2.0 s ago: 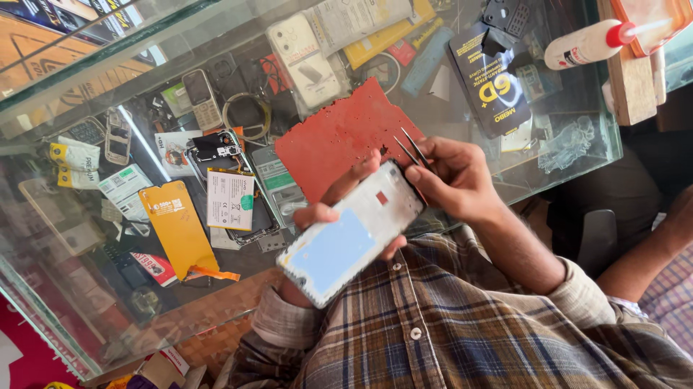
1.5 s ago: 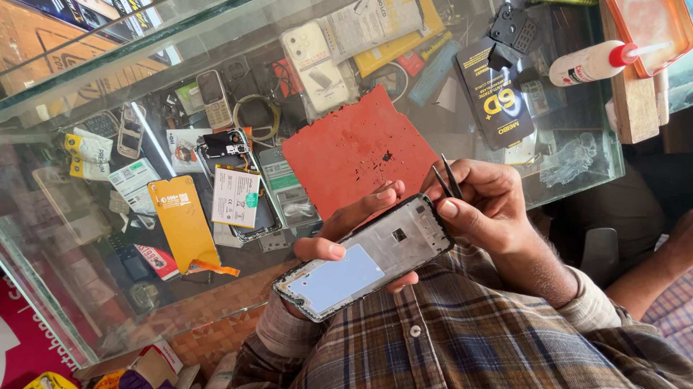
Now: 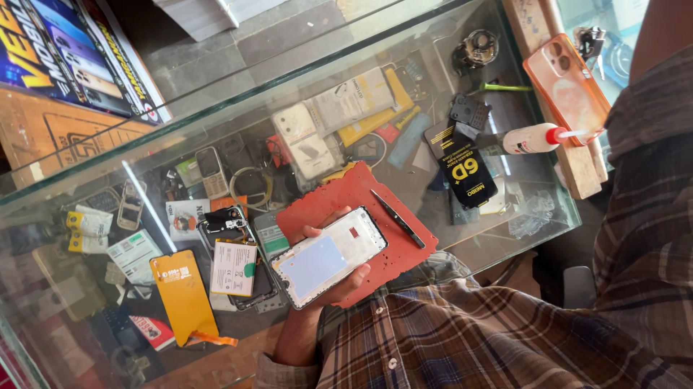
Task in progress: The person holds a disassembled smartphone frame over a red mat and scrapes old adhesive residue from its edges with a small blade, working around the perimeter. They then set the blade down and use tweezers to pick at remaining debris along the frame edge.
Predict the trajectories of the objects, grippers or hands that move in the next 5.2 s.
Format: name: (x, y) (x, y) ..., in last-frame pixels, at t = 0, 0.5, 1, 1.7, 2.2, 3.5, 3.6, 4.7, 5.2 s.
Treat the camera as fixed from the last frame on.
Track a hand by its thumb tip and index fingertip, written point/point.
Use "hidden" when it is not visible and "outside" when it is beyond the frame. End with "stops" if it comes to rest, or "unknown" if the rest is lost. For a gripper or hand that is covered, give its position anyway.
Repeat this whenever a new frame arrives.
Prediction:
disassembled smartphone frame: (329, 257) (332, 254) (328, 262) (339, 345) (372, 343) (383, 359) (385, 361) (389, 371) (389, 374)
blue-handled cutting pliers: hidden hidden (524, 154) (424, 272) (406, 262) (416, 273) (416, 273) (423, 283) (422, 279)
left hand: (363, 267)/(323, 227) (365, 260)/(325, 226) (362, 274)/(319, 236) (378, 338)/(336, 320) (355, 328)/(344, 271) (389, 331)/(361, 352) (386, 323)/(365, 353) (375, 353)/(369, 372) (407, 358)/(372, 373)

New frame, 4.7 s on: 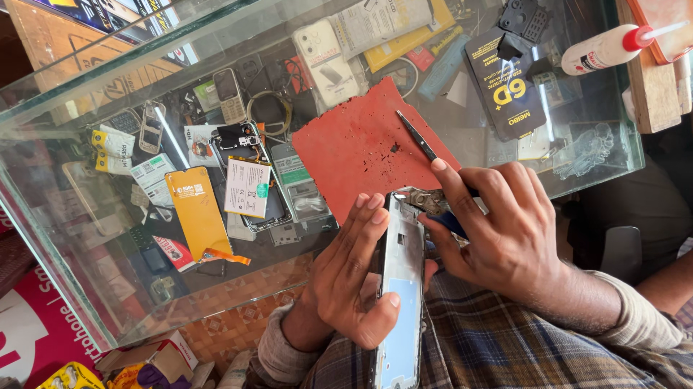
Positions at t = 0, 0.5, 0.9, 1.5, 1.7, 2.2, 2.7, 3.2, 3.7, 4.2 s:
disassembled smartphone frame: (400, 294) (400, 299) (389, 301) (394, 300) (385, 303) (382, 313) (400, 316) (407, 302) (409, 306) (408, 308)
blue-handled cutting pliers: (446, 212) (446, 209) (461, 221) (463, 215) (463, 213) (476, 222) (480, 213) (462, 224) (463, 228) (461, 229)
left hand: (387, 278)/(378, 291) (420, 288)/(381, 292) (437, 304)/(363, 293) (435, 301)/(375, 293) (438, 311)/(365, 292) (438, 331)/(366, 311) (445, 322)/(368, 321) (440, 287)/(390, 313) (443, 288)/(394, 322) (441, 293)/(391, 327)
right hand: (429, 217)/(438, 160) (433, 214)/(437, 168) (442, 241)/(447, 167) (443, 228)/(447, 158) (451, 226)/(451, 170) (456, 240)/(465, 175) (451, 222)/(470, 161) (436, 233)/(453, 170) (444, 245)/(450, 175) (447, 238)/(455, 176)

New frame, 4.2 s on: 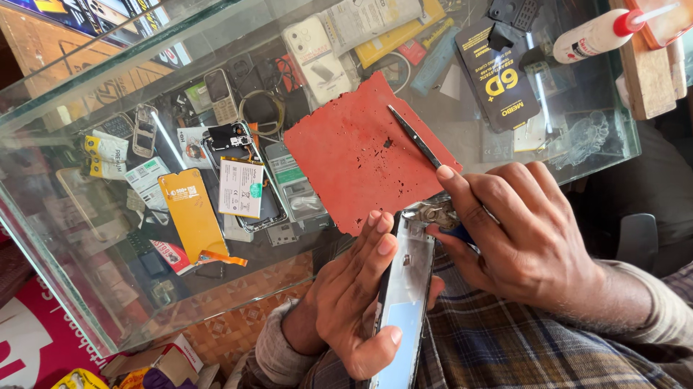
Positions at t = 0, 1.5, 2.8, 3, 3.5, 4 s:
disassembled smartphone frame: (404, 304) (403, 302) (367, 307) (379, 300) (382, 308) (392, 314)
blue-handled cutting pliers: (456, 223) (456, 222) (462, 206) (476, 213) (466, 213) (469, 220)
left hand: (438, 288)/(386, 323) (444, 286)/(384, 316) (427, 317)/(374, 278) (432, 305)/(362, 295) (435, 308)/(375, 294) (439, 322)/(367, 318)
right hand: (442, 232)/(447, 168) (443, 234)/(444, 181) (451, 224)/(452, 169) (453, 227)/(460, 158) (456, 226)/(451, 171) (468, 231)/(458, 176)

